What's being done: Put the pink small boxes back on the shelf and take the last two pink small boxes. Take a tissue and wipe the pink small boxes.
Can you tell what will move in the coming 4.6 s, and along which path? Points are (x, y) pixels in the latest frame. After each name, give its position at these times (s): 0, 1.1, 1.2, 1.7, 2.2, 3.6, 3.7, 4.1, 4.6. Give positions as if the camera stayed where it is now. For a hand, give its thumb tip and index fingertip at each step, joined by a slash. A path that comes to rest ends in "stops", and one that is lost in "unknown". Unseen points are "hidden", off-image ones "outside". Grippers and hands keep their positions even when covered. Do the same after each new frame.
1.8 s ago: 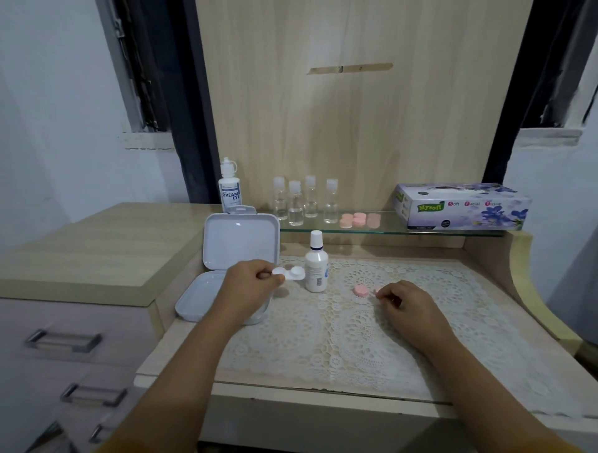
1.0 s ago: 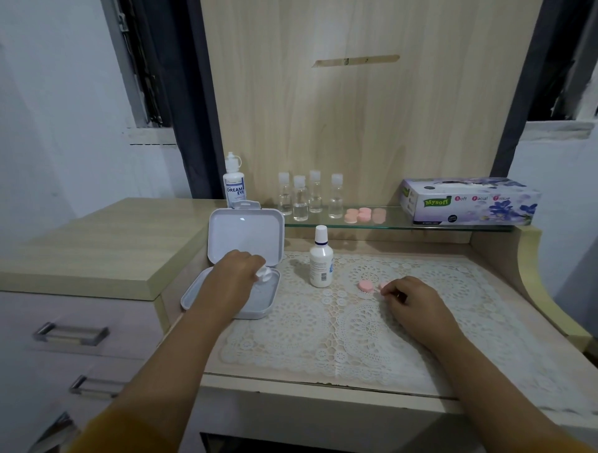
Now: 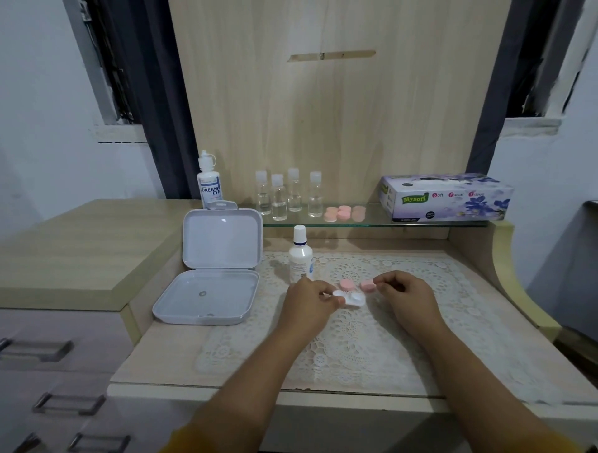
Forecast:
white tissue: hidden hidden hidden (426, 184) (425, 187) (468, 151) (466, 156) (400, 219) (329, 266)
left hand: (342, 294)/(338, 287) (379, 229)/(372, 244) (387, 207)/(383, 222) (397, 202)/(411, 189) (394, 205)/(410, 187) (398, 207)/(411, 185) (405, 206)/(413, 177) (399, 219)/(398, 212) (332, 268)/(325, 262)
right hand: (375, 283)/(371, 283) (416, 223)/(412, 228) (424, 200)/(419, 208) (446, 180)/(443, 188) (439, 185)/(446, 185) (487, 143)/(478, 140) (468, 160)/(467, 153) (406, 220)/(403, 218) (368, 280)/(369, 281)

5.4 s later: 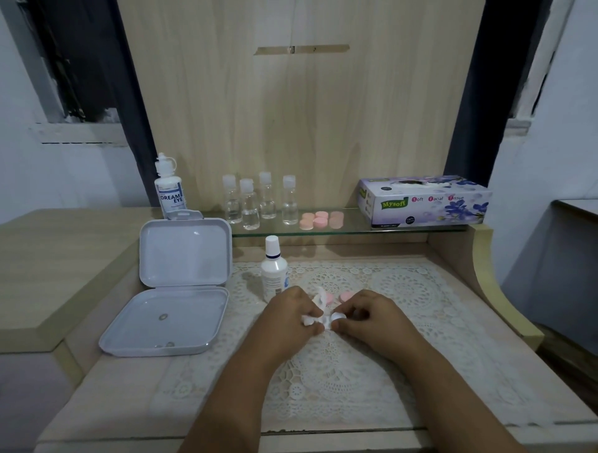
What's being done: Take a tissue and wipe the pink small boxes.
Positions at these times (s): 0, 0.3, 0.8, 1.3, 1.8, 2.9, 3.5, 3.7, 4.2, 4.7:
white tissue: (319, 306) (324, 309) (320, 314) (311, 317) (314, 318) (313, 305) (321, 316) (317, 317) (314, 308) (316, 317)
left hand: (325, 319)/(324, 303) (317, 310)/(326, 306) (328, 321)/(325, 316) (317, 311)/(327, 300) (324, 325)/(330, 311) (318, 312)/(324, 306) (329, 317)/(324, 311) (331, 316)/(324, 314) (319, 307)/(314, 304) (328, 323)/(326, 316)

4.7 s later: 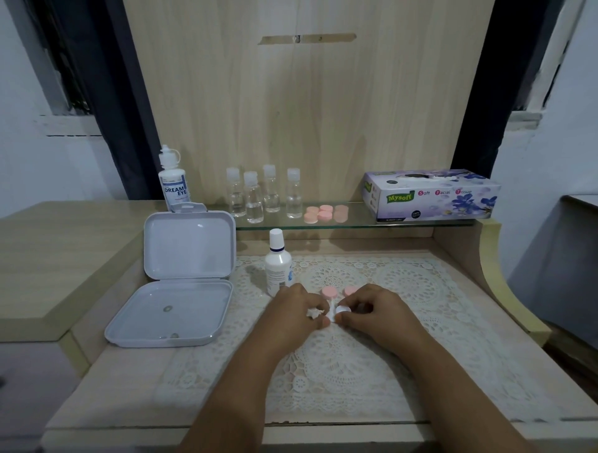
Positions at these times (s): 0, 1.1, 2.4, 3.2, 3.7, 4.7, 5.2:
white tissue: (320, 311) (325, 313) (330, 310) (321, 306) (318, 305) (324, 307) (315, 293)
left hand: (332, 317)/(330, 310) (323, 308)/(329, 301) (315, 301)/(323, 288) (316, 309)/(310, 315) (329, 301)/(328, 298) (333, 305)/(330, 296) (326, 283)/(328, 291)

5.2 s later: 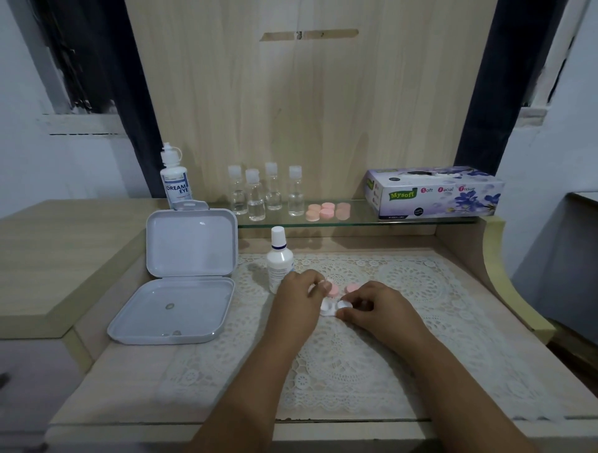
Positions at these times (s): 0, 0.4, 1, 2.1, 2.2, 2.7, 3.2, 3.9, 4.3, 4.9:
white contact lens case base: (335, 307) (345, 304) (340, 306) (345, 306) (346, 303) (345, 303) (345, 303) (341, 303) (349, 279) (345, 285)
white tissue: (317, 290) (337, 300) (337, 296) (340, 295) (342, 302) (348, 305) (343, 302) (331, 284) (323, 281) (332, 286)
left hand: (328, 280)/(330, 288) (350, 298)/(349, 297) (330, 286)/(342, 289) (345, 289)/(349, 284) (349, 294)/(352, 289) (338, 294)/(352, 284) (346, 295)/(353, 286) (321, 278)/(329, 275) (315, 276)/(324, 270) (334, 281)/(335, 280)
right hand: (335, 308)/(337, 301) (344, 309)/(341, 308) (342, 312)/(340, 301) (342, 311)/(346, 309) (340, 311)/(342, 308) (343, 312)/(342, 304) (342, 311)/(344, 308) (342, 312)/(346, 303) (353, 290)/(358, 281) (350, 296)/(347, 280)

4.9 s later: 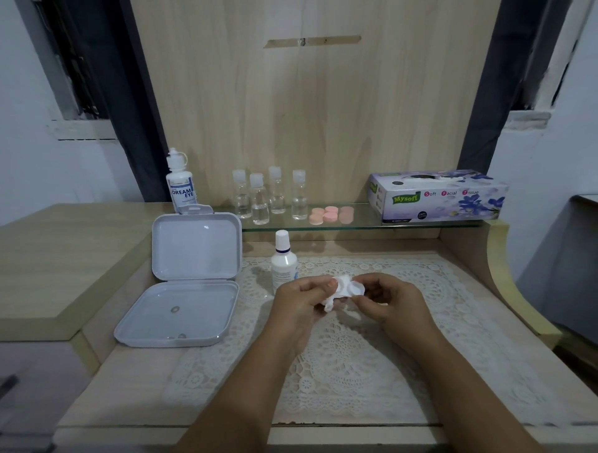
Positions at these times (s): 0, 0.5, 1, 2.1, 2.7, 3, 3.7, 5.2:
white contact lens case base: (349, 289) (346, 304) (347, 306) (347, 306) (349, 306) (356, 312) (349, 306) (345, 304)
white tissue: (335, 290) (326, 290) (342, 305) (339, 306) (351, 305) (358, 319) (352, 292) (335, 310)
left hand: (338, 285)/(339, 283) (325, 284)/(328, 277) (337, 295)/(337, 294) (330, 301)/(341, 293) (342, 303)/(354, 295) (351, 311)/(363, 298) (345, 289)/(348, 284) (347, 306)/(339, 295)
right hand: (353, 299)/(351, 284) (352, 310)/(347, 299) (349, 315)/(347, 305) (350, 314)/(346, 304) (344, 317)/(345, 305) (349, 322)/(349, 312) (348, 314)/(349, 307) (352, 310)/(347, 301)

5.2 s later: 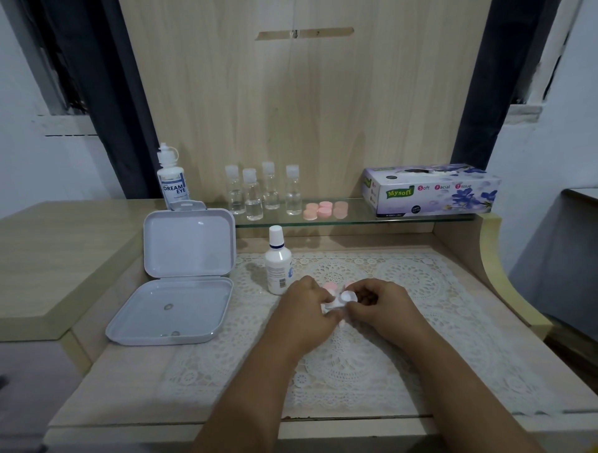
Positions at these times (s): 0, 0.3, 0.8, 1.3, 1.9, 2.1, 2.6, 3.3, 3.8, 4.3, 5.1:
white contact lens case base: (340, 299) (341, 299) (339, 299) (339, 303) (340, 305) (340, 305) (335, 301) (339, 304) (336, 301) (338, 302) (341, 285)
white tissue: (330, 305) (333, 301) (326, 277) (324, 279) (351, 279) (351, 278) (353, 299) (373, 284) (347, 299) (382, 276) (374, 283)
left hand: (342, 301)/(334, 289) (326, 288)/(332, 282) (314, 278)/(325, 264) (318, 286)/(322, 274) (337, 282)/(334, 281) (329, 277)/(336, 276) (336, 299)/(333, 296) (332, 300)/(332, 296) (331, 297)/(333, 293) (334, 301)/(332, 296) (334, 287)/(340, 268)
right hand: (346, 305)/(342, 295) (346, 305)/(343, 295) (347, 304)/(342, 293) (348, 307)/(342, 295) (357, 279)/(351, 277) (363, 284)/(357, 279) (339, 300)/(345, 302) (364, 286)/(362, 286) (333, 303)/(345, 309) (365, 273)/(364, 286) (357, 276)/(351, 285)

